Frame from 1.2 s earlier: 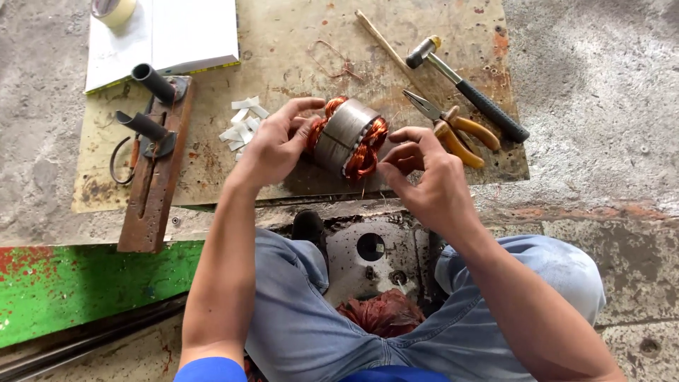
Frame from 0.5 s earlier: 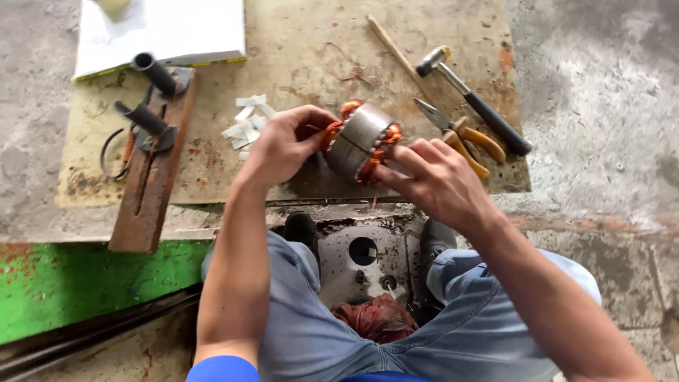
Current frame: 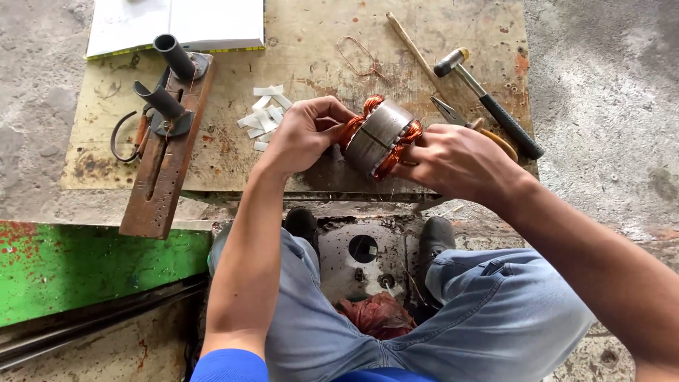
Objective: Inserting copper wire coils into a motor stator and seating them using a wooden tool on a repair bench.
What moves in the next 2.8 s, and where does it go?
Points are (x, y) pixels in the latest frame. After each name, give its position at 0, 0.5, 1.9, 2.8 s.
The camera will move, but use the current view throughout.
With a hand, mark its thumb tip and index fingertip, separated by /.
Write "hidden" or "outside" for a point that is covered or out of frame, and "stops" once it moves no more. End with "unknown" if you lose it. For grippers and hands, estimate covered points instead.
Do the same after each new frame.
left hand: (353, 131)/(356, 125) (353, 131)/(359, 125) (342, 124)/(340, 129) (354, 133)/(372, 114)
right hand: (418, 169)/(427, 176) (401, 177)/(401, 175) (401, 150)/(406, 154) (403, 150)/(416, 160)

